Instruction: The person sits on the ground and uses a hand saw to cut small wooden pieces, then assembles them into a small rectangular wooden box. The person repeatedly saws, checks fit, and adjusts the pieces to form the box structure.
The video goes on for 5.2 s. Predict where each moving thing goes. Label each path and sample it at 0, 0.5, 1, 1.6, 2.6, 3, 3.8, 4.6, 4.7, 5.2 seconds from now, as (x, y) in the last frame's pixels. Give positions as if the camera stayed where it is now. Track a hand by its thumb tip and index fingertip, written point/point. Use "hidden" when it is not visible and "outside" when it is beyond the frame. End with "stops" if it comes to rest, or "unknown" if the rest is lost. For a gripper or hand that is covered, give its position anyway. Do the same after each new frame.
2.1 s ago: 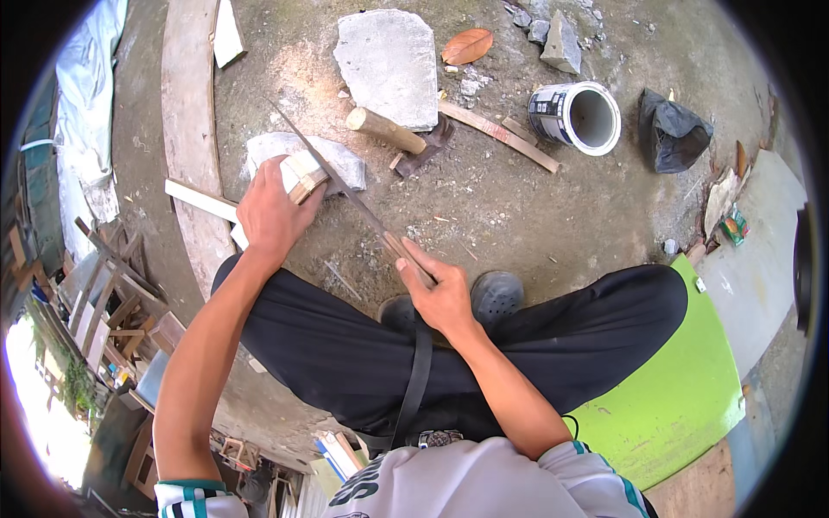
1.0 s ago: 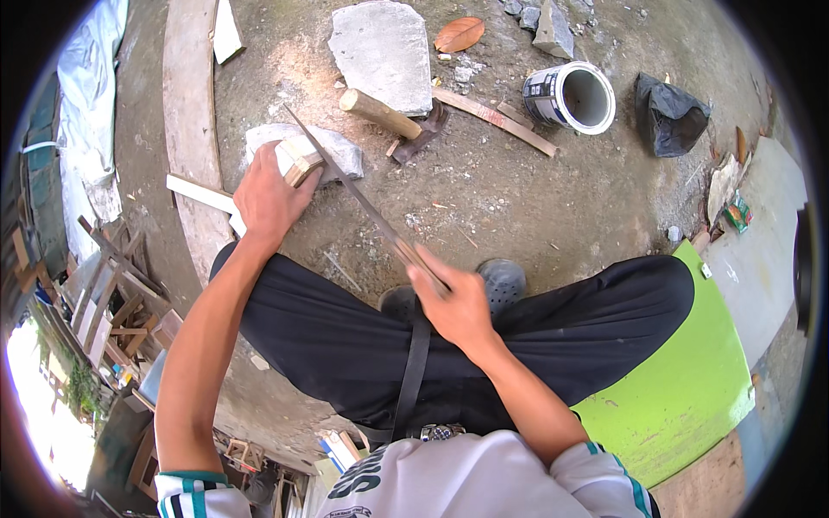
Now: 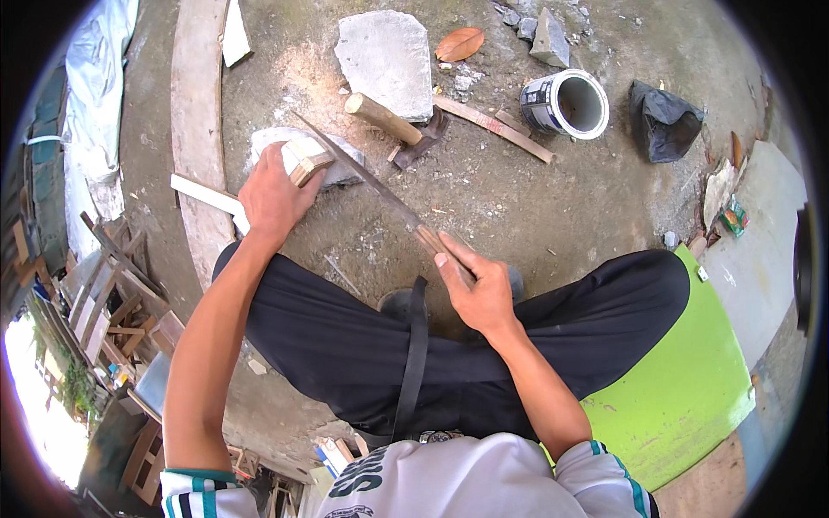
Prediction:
hand saw with wooden handle: (383, 193) (414, 187) (340, 204) (314, 126) (366, 141) (372, 153) (371, 173) (375, 181) (379, 185) (394, 201)
small rectangular wooden box: (304, 162) (302, 165) (326, 289) (276, 230) (325, 157) (329, 162) stops
left hand: (317, 173)/(283, 145) (321, 176)/(279, 143) (361, 307)/(282, 289) (308, 240)/(267, 223) (349, 165)/(309, 131) (348, 172)/(312, 135) (338, 180)/(311, 145) stops
right hand: (439, 260)/(445, 238) (470, 268)/(462, 239) (397, 315)/(401, 258) (365, 171)/(363, 139) (402, 195)/(413, 172) (411, 205)/(419, 185) (411, 230)/(415, 211) (403, 245)/(414, 226) (412, 251)/(420, 231) (422, 247)/(425, 230)

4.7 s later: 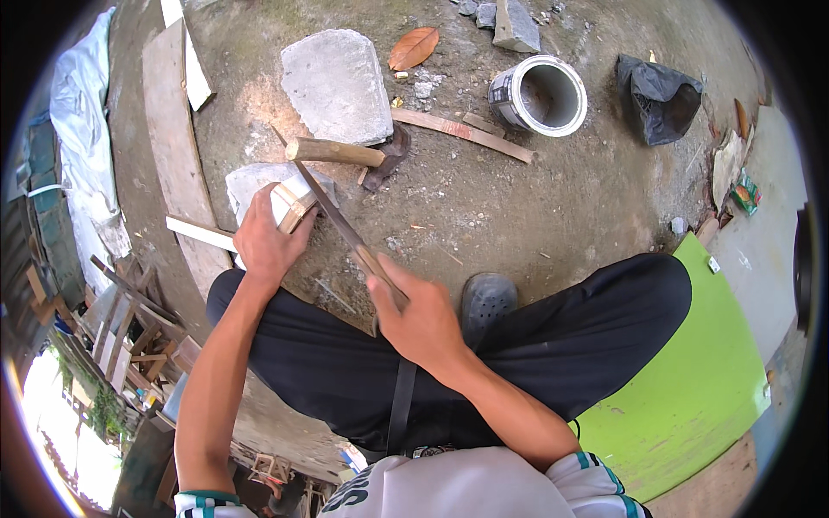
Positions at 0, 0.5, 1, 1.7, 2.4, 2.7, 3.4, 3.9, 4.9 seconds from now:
hand saw with wooden handle: (339, 221) (354, 238) (335, 205) (345, 217) (360, 242) (351, 230) (365, 245) (356, 219) (341, 288)
small rectangular wooden box: (291, 203) (293, 201) (295, 199) (294, 197) (291, 198) (293, 196) (293, 198) (295, 191) (309, 325)
left hand: (310, 210)/(276, 183) (310, 208)/(275, 182) (312, 208)/(278, 182) (310, 206)/(273, 182) (310, 206)/(271, 180) (312, 205)/(273, 178) (312, 203)/(272, 178) (310, 199)/(270, 175) (332, 342)/(269, 320)
right hand: (378, 285)/(389, 260) (383, 284)/(392, 261) (371, 258)/(382, 238) (386, 274)/(395, 250) (400, 299)/(403, 275) (386, 280)/(395, 256) (410, 301)/(413, 275) (399, 270)/(410, 252) (393, 367)/(393, 304)

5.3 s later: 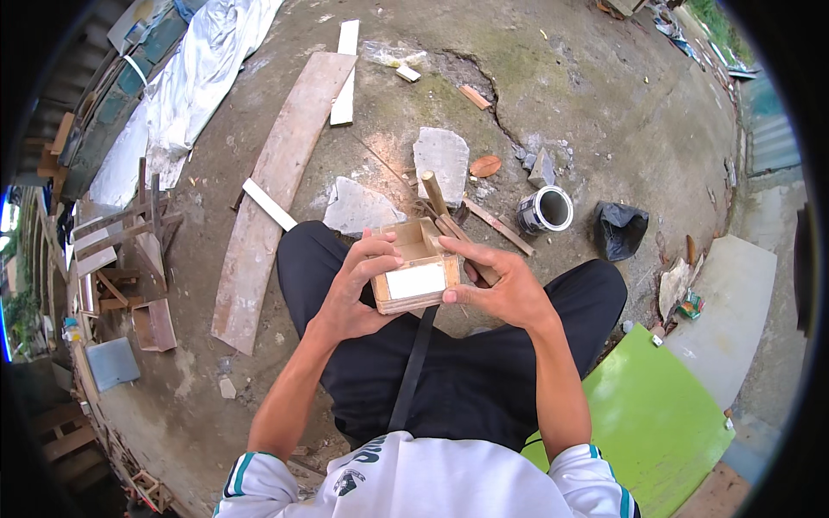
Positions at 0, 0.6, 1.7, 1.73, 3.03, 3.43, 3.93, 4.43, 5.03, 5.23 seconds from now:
hand saw with wooden handle: (425, 207) (459, 177) (470, 183) (471, 183) (469, 172) (473, 178) (453, 199) (402, 228) (401, 227) (405, 234)
small rectangular wooden box: (412, 268) (432, 260) (370, 210) (368, 210) (355, 210) (346, 209) stops
left hand: (411, 308)/(403, 265) (423, 324)/(403, 241) (352, 214)/(346, 183) (351, 214)/(345, 184) (374, 243)/(356, 197) (357, 239)/(369, 185) (374, 196)/(361, 182) (378, 210)/(362, 191) (374, 215)/(359, 195) (373, 215)/(359, 196)
right hand: (441, 301)/(440, 246) (462, 295)/(460, 278) (471, 215)/(471, 217) (470, 214)/(470, 216) (469, 208)/(468, 214) (473, 210)/(472, 216) (463, 234)/(472, 211) (421, 283)/(429, 265) (426, 280)/(431, 265) (431, 283)/(436, 272)

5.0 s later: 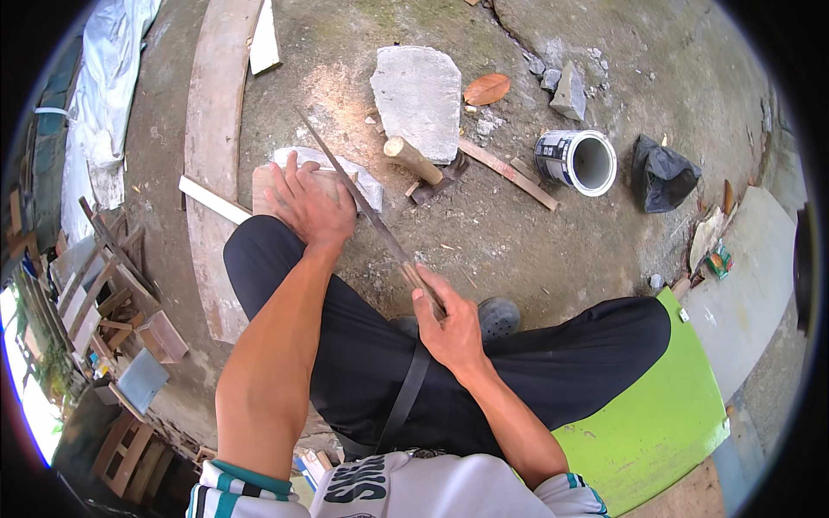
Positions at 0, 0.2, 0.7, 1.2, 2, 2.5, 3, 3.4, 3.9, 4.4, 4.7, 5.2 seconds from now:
hand saw with wooden handle: (373, 218) (380, 227) (375, 216) (361, 198) (373, 213) (371, 209) (362, 196) (367, 207) (383, 227) (389, 229) (396, 217) (391, 229)
left hand: (339, 185)/(312, 163) (337, 185)/(312, 166) (340, 188)/(315, 166) (343, 189)/(317, 169) (341, 189)/(315, 167) (342, 187)/(314, 165) (339, 186)/(313, 166) (339, 186)/(313, 167) (341, 185)/(313, 166) (341, 179)/(310, 157) (322, 151)/(287, 144) (322, 165)/(268, 164)
right hand: (418, 294)/(422, 267) (424, 299)/(430, 275) (420, 289)/(425, 269) (409, 269)/(415, 251) (412, 273)/(419, 255) (409, 266)/(415, 251) (406, 257)/(413, 244) (411, 267)/(418, 253) (425, 286)/(431, 273) (432, 304)/(434, 260) (440, 283)/(439, 250) (423, 289)/(426, 260)

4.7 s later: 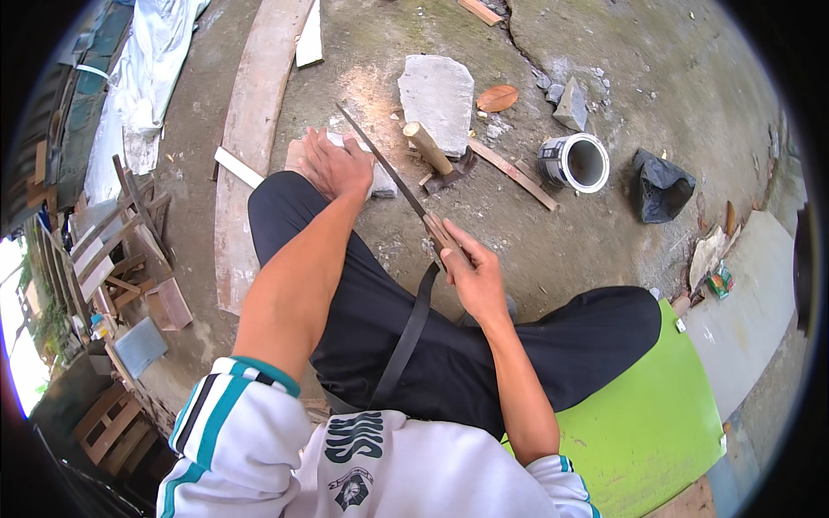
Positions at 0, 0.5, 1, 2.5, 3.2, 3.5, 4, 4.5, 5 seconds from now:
hand saw with wooden handle: (407, 194) (401, 203) (375, 164) (392, 198) (386, 189) (370, 159) (380, 178) (396, 199) (393, 197)
left hand: (349, 139)/(319, 130) (347, 151)/(300, 144) stops
right hand: (440, 255)/(442, 228) (424, 256)/(429, 232) (407, 230)/(411, 206) (413, 250)/(422, 223) (412, 252)/(420, 228) (402, 227)/(408, 203) (409, 238)/(415, 214) (422, 262)/(431, 235) (418, 255)/(425, 230)

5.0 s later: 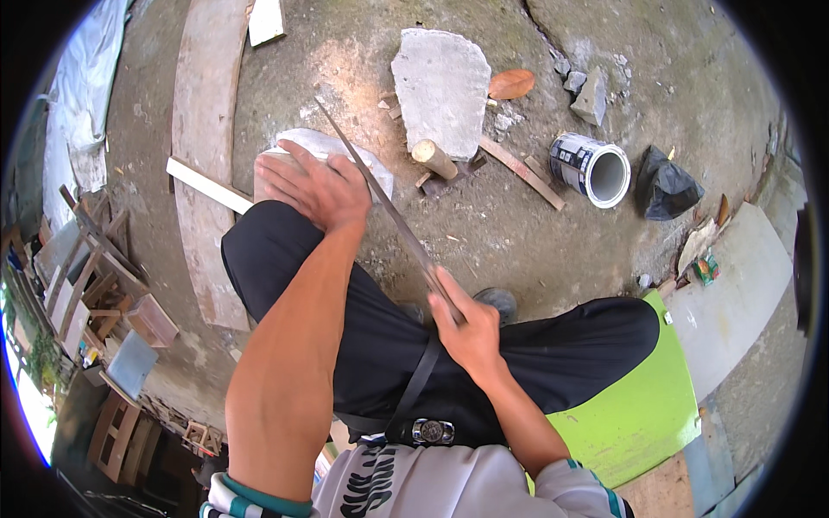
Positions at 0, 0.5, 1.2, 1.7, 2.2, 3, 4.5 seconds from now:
hand saw with wooden handle: (395, 216) (376, 184) (402, 227) (396, 216) (372, 177) (391, 207) (379, 193)
right hand: (429, 286)/(436, 257) (417, 270)/(423, 240) (435, 298)/(441, 268) (428, 285)/(437, 256) (412, 260)/(418, 230) (426, 276)/(432, 248) (415, 269)/(421, 238)

